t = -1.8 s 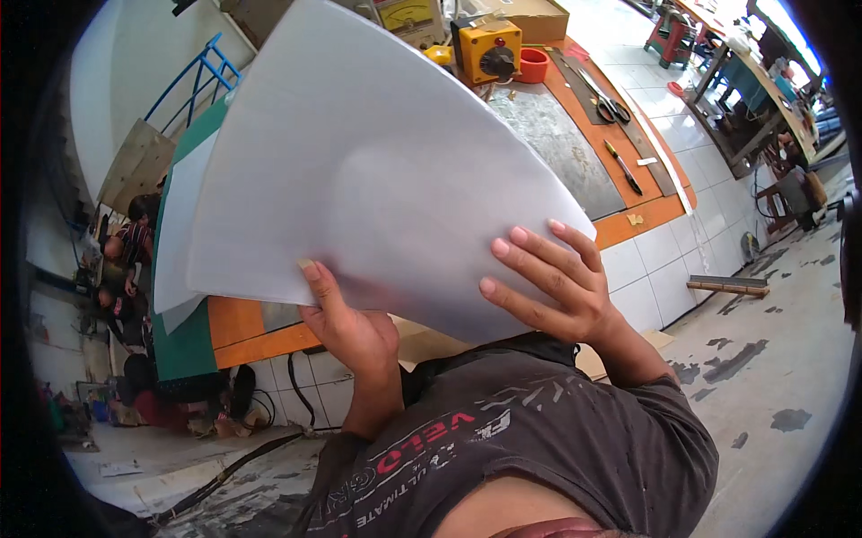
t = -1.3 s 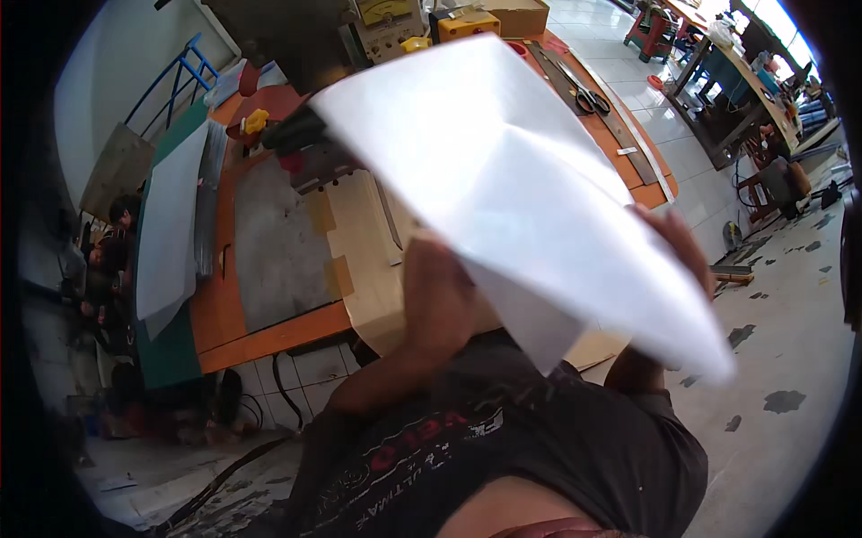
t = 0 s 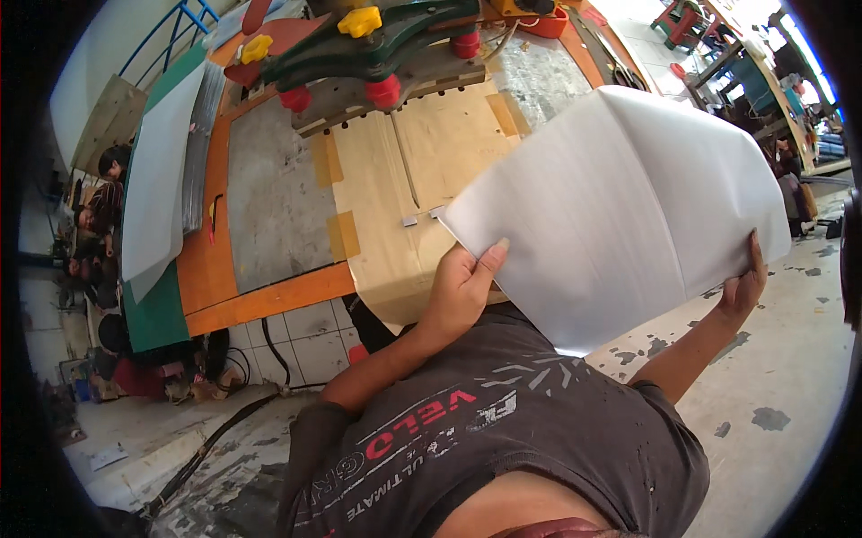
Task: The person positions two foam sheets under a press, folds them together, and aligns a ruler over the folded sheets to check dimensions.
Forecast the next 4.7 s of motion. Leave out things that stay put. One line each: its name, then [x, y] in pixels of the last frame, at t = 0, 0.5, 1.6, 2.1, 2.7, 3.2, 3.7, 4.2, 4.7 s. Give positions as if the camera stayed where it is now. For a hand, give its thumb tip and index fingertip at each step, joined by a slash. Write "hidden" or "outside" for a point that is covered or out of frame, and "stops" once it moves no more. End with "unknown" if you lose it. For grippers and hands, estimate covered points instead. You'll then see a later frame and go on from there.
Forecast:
white translucent folded foam sheet: [633, 208] [602, 199] [501, 193] [461, 207] [433, 214] [429, 212] [443, 208] [454, 209] [458, 211]
long steel ruler: [709, 117] [709, 117] [709, 117] [709, 117] [675, 115] [665, 115] [688, 95] [636, 135] [528, 112]
left hand: [502, 247]/[511, 245] [471, 245]/[483, 236] [342, 198]/[348, 192] [314, 157]/[307, 151] [290, 166]/[285, 160] [293, 161]/[283, 151] [298, 164]/[291, 152] [306, 169]/[298, 158] [306, 194]/[297, 183]
right hand: [754, 235]/[753, 219] [727, 160]/[725, 146] [650, 154]/[639, 135] [617, 241]/[613, 248] [656, 112]/[667, 110] [668, 116]/[674, 120] [704, 107]/[702, 99] [681, 143]/[686, 150] [565, 121]/[583, 120]

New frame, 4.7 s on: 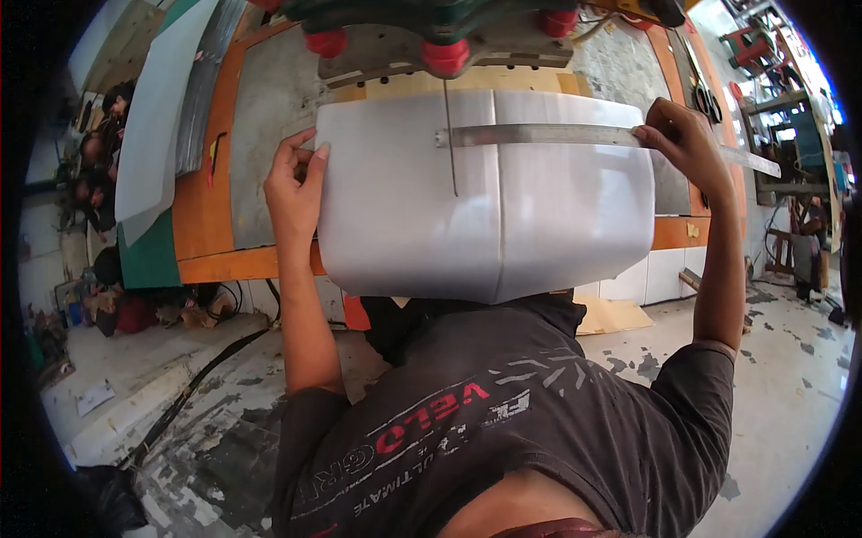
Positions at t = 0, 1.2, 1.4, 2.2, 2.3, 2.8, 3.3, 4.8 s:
long steel ruler: [633, 137] [546, 127] [546, 127] [542, 128] [542, 128] [549, 131] [553, 133] [659, 142]
left hand: [324, 144]/[314, 130] [324, 141]/[320, 146] [323, 142]/[319, 146] [320, 143]/[317, 147] [321, 144]/[318, 147] [321, 142]/[317, 146] [320, 140]/[316, 145] [564, 223]/[557, 157]
right hand: [639, 128]/[656, 133] [546, 137]/[544, 122] [546, 140]/[541, 124] [546, 148]/[538, 128] [547, 150]/[536, 128] [584, 153]/[569, 129] [590, 151]/[572, 124] [703, 160]/[693, 137]

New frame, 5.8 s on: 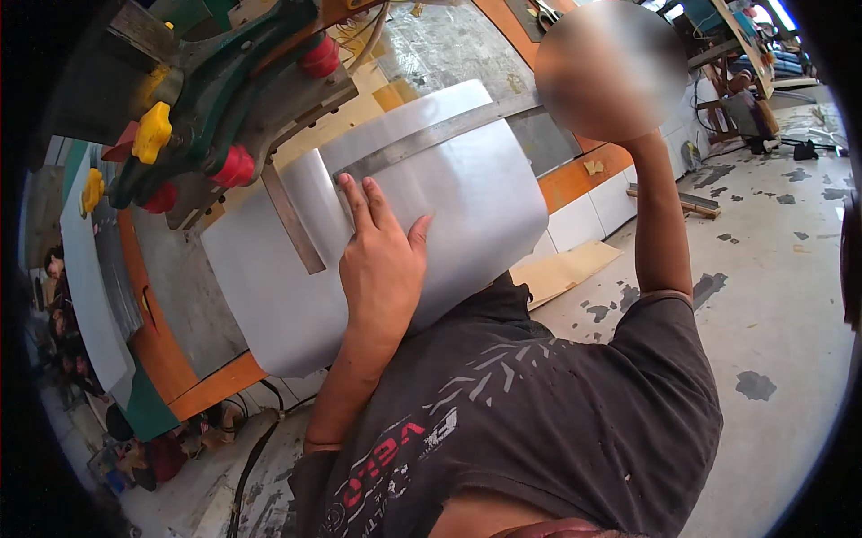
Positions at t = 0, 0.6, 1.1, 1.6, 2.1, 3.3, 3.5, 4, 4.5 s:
right hand: [566, 94]/[550, 80] [552, 98]/[537, 82] [533, 103]/[519, 92] [537, 104]/[519, 92] [537, 104]/[519, 91] [532, 105]/[518, 95] [529, 105]/[516, 95] [541, 107]/[519, 87] [537, 95]/[518, 79]

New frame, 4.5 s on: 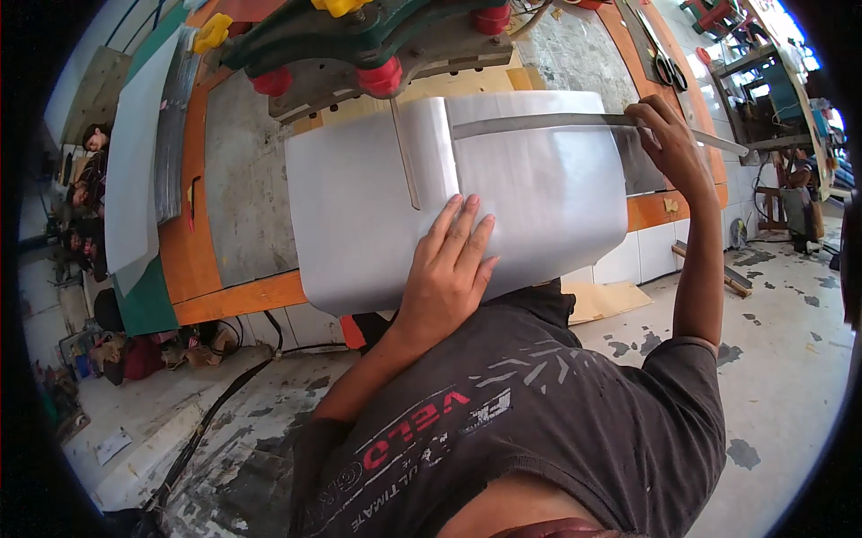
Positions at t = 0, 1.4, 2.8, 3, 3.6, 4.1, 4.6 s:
white translucent folded foam sheet: [457, 195] [457, 195] [480, 233] [490, 241] [590, 242] [654, 37] [635, 37]
long steel ruler: [622, 120] [646, 194] [684, 203] [712, 188] [800, 231] [840, 224] hidden
left hand: [490, 260]/[491, 216] [424, 288]/[420, 264] [336, 279]/[329, 281] [353, 310]/[346, 300] [418, 353]/[424, 333] [155, 157]/[141, 190] [141, 164]/[118, 127]
right hand: [641, 127]/[630, 107] [656, 198]/[647, 193] [649, 207]/[644, 195] [667, 218]/[661, 205] [756, 235]/[751, 220] unknown

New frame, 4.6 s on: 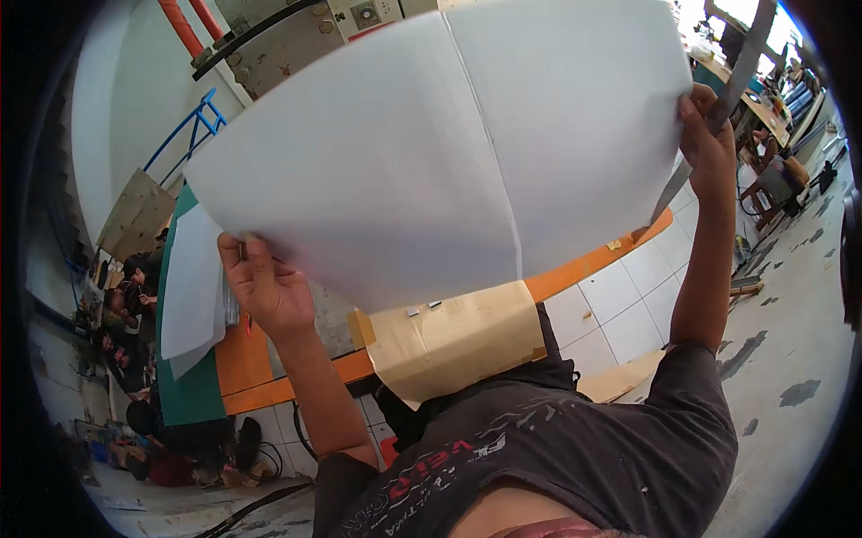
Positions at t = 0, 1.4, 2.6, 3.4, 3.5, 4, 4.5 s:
white translucent folded foam sheet: [482, 148] [510, 190] [475, 210] [465, 189] [471, 180] stops
long steel ruler: [721, 110] [712, 120] [613, 156] [606, 171] [618, 160] [614, 141] [624, 116]
left hand: [255, 242]/[243, 220] [386, 209]/[374, 202] [451, 182]/[428, 170] [398, 187]/[365, 170] [394, 178]/[364, 165] [399, 186]/[376, 170] [401, 176]/[400, 164]
right hand: [684, 93]/[676, 82] [655, 138]/[643, 134] [561, 166]/[534, 143] [572, 126]/[557, 128] [575, 121]/[566, 114] [561, 125]/[564, 122] [571, 110]/[570, 104]

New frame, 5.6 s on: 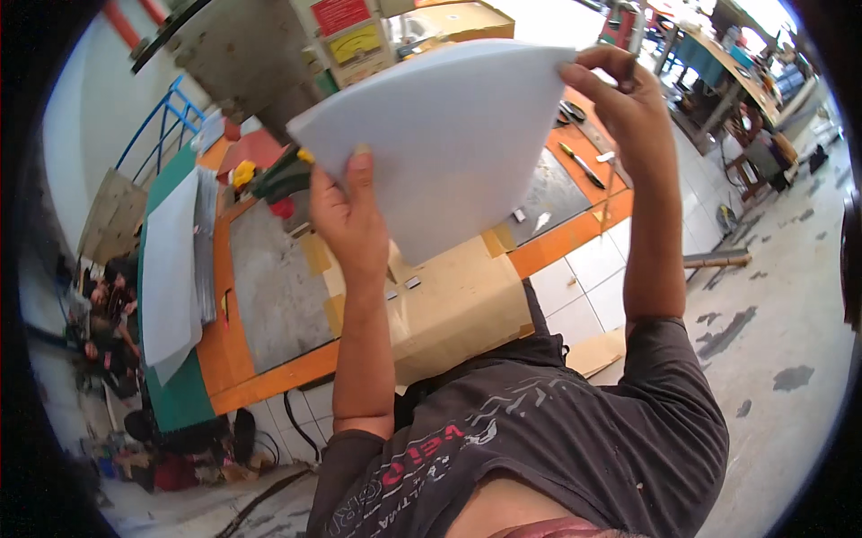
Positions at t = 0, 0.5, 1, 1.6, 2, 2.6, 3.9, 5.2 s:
white translucent folded foam sheet: [444, 141] [445, 148] [449, 150] [444, 149] [440, 155] [442, 153] [440, 141] [423, 129]
long steel ruler: [626, 83] [636, 73] [646, 76] [639, 82] [642, 67] [645, 72] [625, 54] [643, 55]
left hand: [358, 147]/[353, 131] [348, 153]/[356, 138] [352, 152]/[363, 146] [335, 160]/[344, 158] [335, 161]/[343, 160] [349, 159]/[355, 163] [353, 152]/[357, 152] [304, 140]/[306, 138]
right hand: [568, 69]/[569, 67] [574, 65]/[580, 67] [583, 68]/[588, 68] [573, 76]/[579, 72] [578, 77]/[582, 70] [582, 69]/[589, 70] [568, 47]/[571, 44] [584, 20]/[577, 27]

